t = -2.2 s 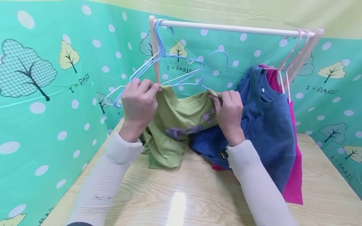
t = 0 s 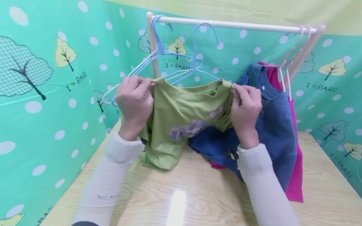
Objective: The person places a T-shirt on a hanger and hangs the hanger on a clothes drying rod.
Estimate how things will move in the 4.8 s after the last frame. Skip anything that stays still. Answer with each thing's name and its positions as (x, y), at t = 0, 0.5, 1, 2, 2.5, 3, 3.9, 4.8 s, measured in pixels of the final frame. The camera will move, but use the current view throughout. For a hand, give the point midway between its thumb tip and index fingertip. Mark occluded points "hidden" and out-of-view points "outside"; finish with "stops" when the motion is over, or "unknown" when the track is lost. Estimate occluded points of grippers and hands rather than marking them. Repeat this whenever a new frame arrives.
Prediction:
green T-shirt: (180, 116) (176, 114) (170, 115) (174, 118) (179, 126) (176, 123) (175, 125) (181, 128)
light blue wire hanger: (194, 70) (185, 70) (178, 72) (185, 73) (203, 89) (211, 86) (216, 87) (212, 91)
left hand: (149, 78) (138, 74) (132, 75) (140, 78) (161, 90) (147, 95) (132, 100) (161, 95)
right hand: (234, 84) (225, 92) (229, 98) (224, 95) (204, 90) (213, 87) (218, 88) (213, 91)

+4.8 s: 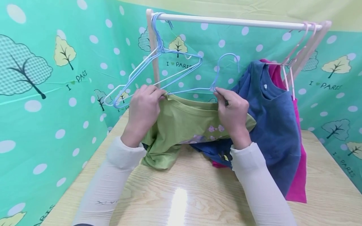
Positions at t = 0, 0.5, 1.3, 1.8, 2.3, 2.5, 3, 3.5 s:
green T-shirt: (181, 127) (181, 127) (181, 128) (183, 129) (184, 124) (182, 120) (187, 115) (198, 112)
light blue wire hanger: (213, 89) (211, 87) (209, 88) (205, 87) (203, 75) (207, 67) (216, 56) (229, 31)
left hand: (161, 94) (160, 93) (160, 98) (162, 109) (168, 109) (166, 105) (162, 108) (153, 103)
right hand: (214, 89) (213, 89) (195, 87) (188, 87) (189, 79) (192, 72) (200, 62) (213, 41)

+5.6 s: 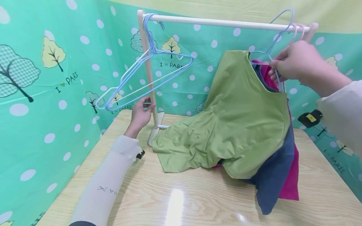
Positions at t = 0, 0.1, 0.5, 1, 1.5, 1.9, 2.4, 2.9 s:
green T-shirt: (235, 122) (234, 124) (237, 128) (238, 128) (236, 129) stops
light blue wire hanger: (268, 55) (268, 58) (270, 64) (272, 65) (270, 64) (273, 62) stops
right hand: (272, 67) (272, 69) (278, 77) (285, 78) (274, 79) (271, 72) (253, 75) (222, 92)

